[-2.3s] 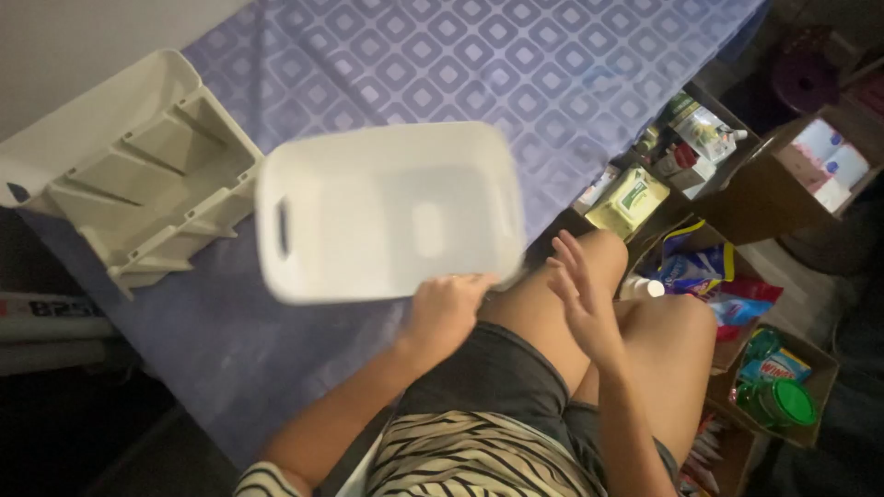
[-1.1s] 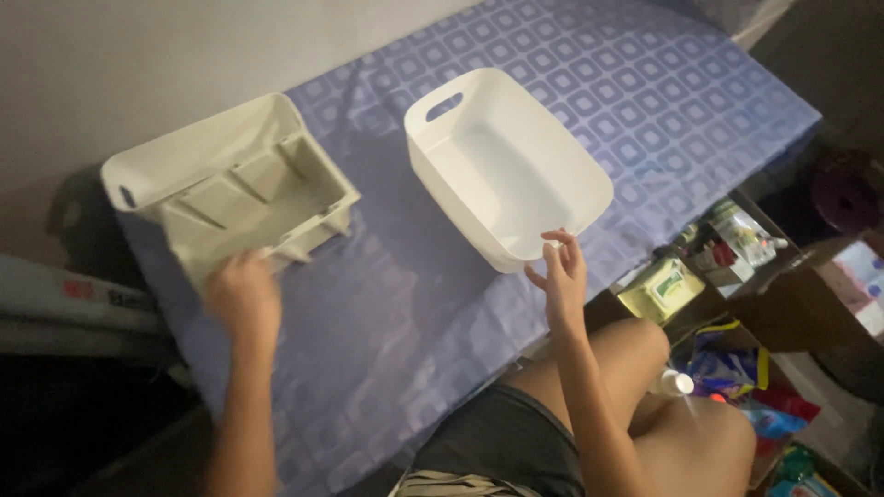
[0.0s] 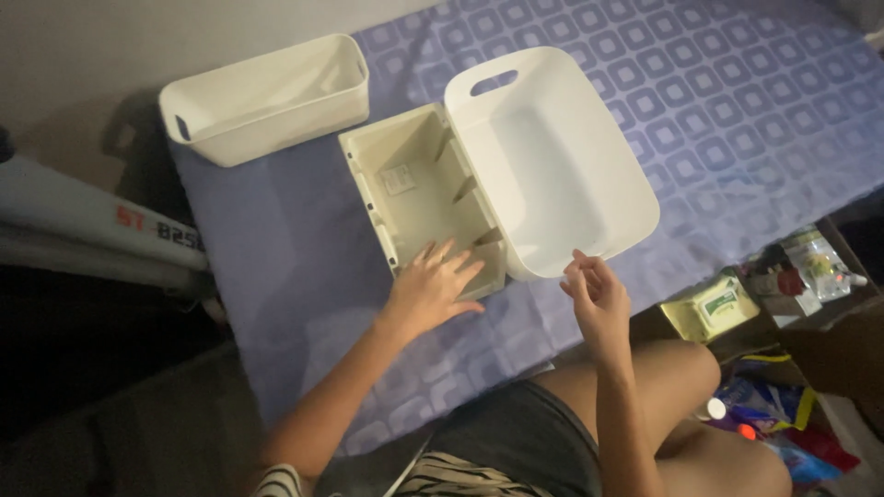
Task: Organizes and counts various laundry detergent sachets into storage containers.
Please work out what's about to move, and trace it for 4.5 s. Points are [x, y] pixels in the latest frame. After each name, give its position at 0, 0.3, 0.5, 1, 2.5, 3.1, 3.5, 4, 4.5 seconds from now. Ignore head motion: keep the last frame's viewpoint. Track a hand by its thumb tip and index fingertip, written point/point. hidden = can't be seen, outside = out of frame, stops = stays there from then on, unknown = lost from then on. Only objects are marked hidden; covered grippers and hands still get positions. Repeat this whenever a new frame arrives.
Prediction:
wide white plastic bin: [550, 160] [550, 160] [550, 160] [550, 160] [567, 171] [570, 155] [550, 208] stops
beige ribbed storage bin: [421, 204] [441, 201] stops
narrow white plastic bin: [265, 101] [265, 101] [265, 101] [295, 151] [344, 228] [350, 223] [439, 296] stops
left hand: [480, 313]/[479, 260] [351, 183]/[347, 162] [269, 148]/[240, 119] [326, 219]/[315, 214] [426, 295]/[411, 278] [432, 295]/[411, 277] [438, 303]/[411, 270] [596, 397]/[617, 376] outside
right hand: [574, 266]/[570, 264] [572, 286]/[592, 246] [578, 293]/[588, 263] [491, 298]/[492, 255] [528, 266]/[532, 263] [534, 262]/[543, 256] [548, 269]/[560, 245] [664, 384]/[689, 361] outside

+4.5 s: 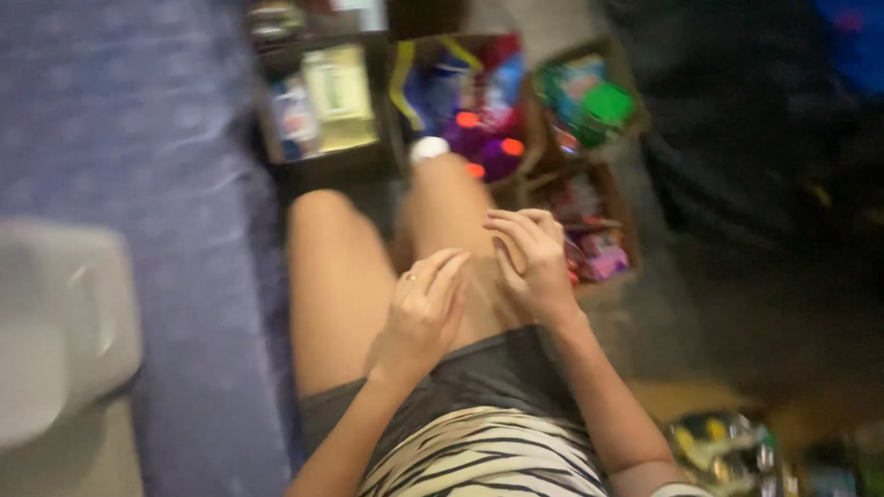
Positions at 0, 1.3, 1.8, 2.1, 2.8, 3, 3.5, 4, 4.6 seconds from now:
red Tide detergent sachet: hidden [542, 246] [601, 225] [605, 235] [485, 232] [456, 225] [424, 237] [379, 239] [290, 264]
left hand: [462, 285]/[463, 252] [568, 209]/[575, 196] [578, 207]/[582, 193] [592, 254]/[592, 202] [475, 280]/[471, 250] [439, 277]/[432, 237] [400, 290]/[355, 250] [381, 300]/[325, 261] [265, 301]/[237, 288]
right hand: [495, 246]/[488, 224] [531, 265]/[536, 250] [629, 230]/[625, 217] [670, 216]/[661, 202] [503, 233]/[499, 199] [477, 258]/[484, 188] [430, 260]/[421, 212] [405, 283]/[387, 242] [306, 316]/[292, 270]

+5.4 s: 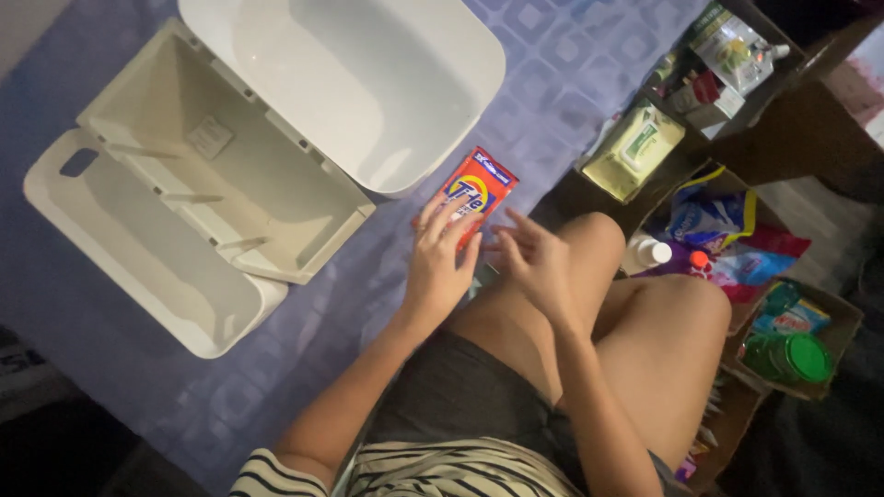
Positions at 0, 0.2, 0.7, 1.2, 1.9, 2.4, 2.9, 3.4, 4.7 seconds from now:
red Tide detergent sachet: hidden hidden hidden hidden hidden [711, 373] [818, 416] [790, 403] [617, 298]
left hand: [476, 236]/[475, 214] [513, 240]/[513, 216] [728, 421]/[746, 366] [779, 420]/[798, 396] [808, 404]/[833, 392] [804, 406]/[814, 406] [810, 413]/[840, 373] [736, 395]/[743, 374] [594, 328]/[584, 297]
right hand: [503, 235]/[506, 209] [563, 242]/[552, 223] [790, 371]/[746, 293] [829, 432]/[796, 373] [684, 358]/[696, 356] [696, 380]/[711, 376] [864, 479]/[853, 461] outside/[869, 443] [636, 315]/[640, 281]

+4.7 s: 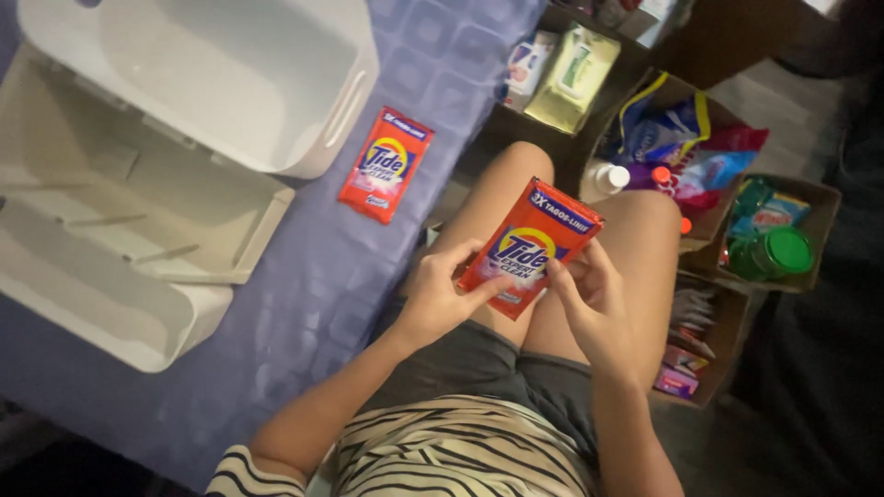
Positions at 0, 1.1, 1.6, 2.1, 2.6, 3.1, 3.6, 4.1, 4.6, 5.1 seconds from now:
red Tide detergent sachet: [530, 248] [519, 246] [510, 248] [481, 222] [508, 235] [418, 201] [384, 189] [375, 189] stops
left hand: [512, 284]/[500, 254] [492, 275]/[473, 240] [477, 259]/[472, 244] [458, 257]/[453, 247] [466, 257]/[459, 222] [423, 238]/[375, 192] [369, 217]/[345, 171] [380, 221]/[364, 187] [524, 279]/[531, 257] [655, 321]/[672, 304]
right hand: [550, 263]/[552, 227] [547, 271]/[518, 241] [531, 277]/[522, 246] [504, 291]/[513, 242] [509, 286]/[521, 243] [439, 252]/[438, 217] [405, 244]/[399, 211] [430, 248]/[413, 224] [568, 274]/[533, 266] [685, 322]/[663, 308]

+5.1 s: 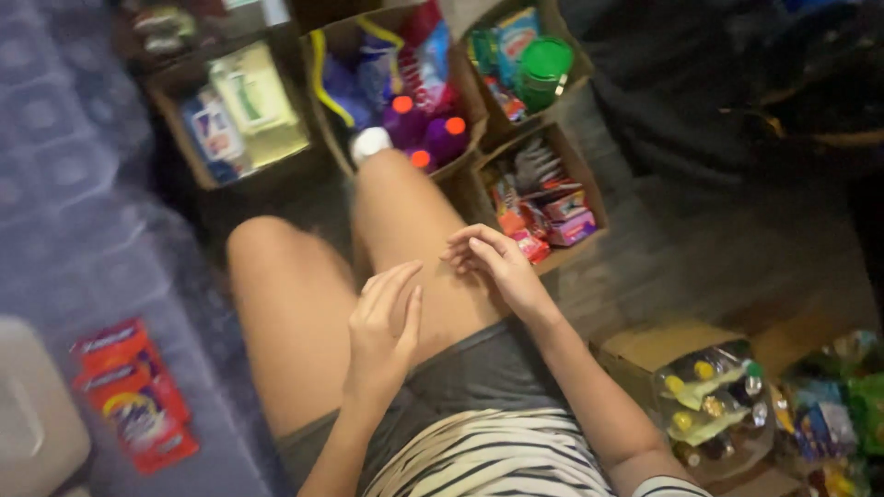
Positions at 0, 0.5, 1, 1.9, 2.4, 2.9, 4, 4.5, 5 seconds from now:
red Tide detergent sachet: [510, 218] [510, 218] [510, 218] [516, 216] [568, 184] [470, 251] [285, 346] [245, 377] [202, 409]
left hand: [416, 292]/[415, 266] [493, 244]/[499, 225] [526, 209]/[532, 193] [522, 215]/[528, 203] [501, 220]/[502, 199] [465, 293]/[464, 259] [311, 378]/[278, 338] [235, 387]/[313, 319] [175, 415]/[281, 332]
right hand: [473, 240]/[451, 242] [504, 250]/[493, 254] [538, 234]/[531, 233] [523, 226]/[524, 214] [580, 196]/[584, 191] [525, 204]/[520, 198] [345, 294]/[336, 280] [318, 399]/[292, 387] [314, 409]/[283, 407]

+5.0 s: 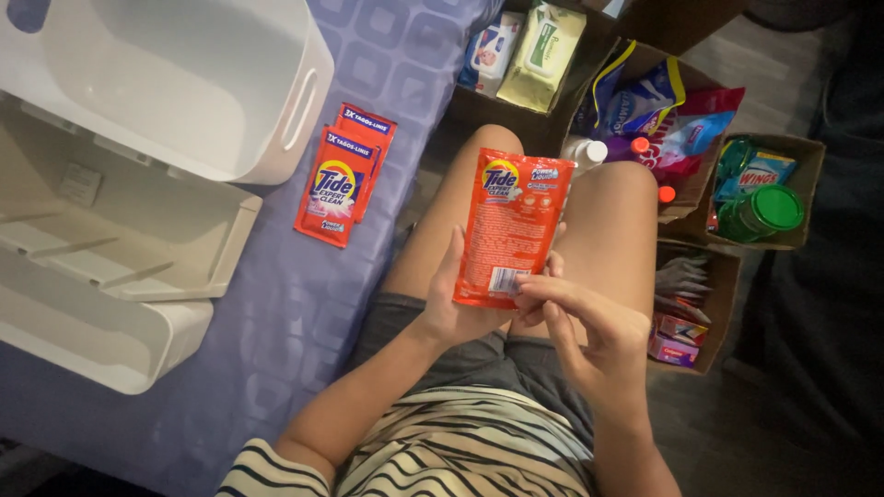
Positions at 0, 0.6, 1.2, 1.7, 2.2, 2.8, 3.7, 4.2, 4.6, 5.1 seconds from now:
red Tide detergent sachet: [512, 231] [513, 234] [503, 246] [361, 236] [299, 206] [327, 192] [345, 191] [334, 194] [353, 199] [353, 199]
left hand: [447, 221]/[558, 227] [482, 258]/[533, 243] [491, 273]/[484, 220] [408, 266]/[341, 202] [339, 231]/[267, 186] [354, 223]/[298, 173] [362, 222]/[314, 168] [383, 224]/[339, 179] [523, 261]/[529, 234] [643, 283]/[662, 267]
right hand: [544, 298]/[529, 278] [558, 290]/[551, 268] [537, 264]/[537, 239] [414, 243]/[414, 235] [353, 224]/[351, 198] [387, 149]/[388, 119] [400, 163]/[394, 134] [464, 206]/[457, 181] [605, 254]/[601, 229] [666, 301]/[664, 288]

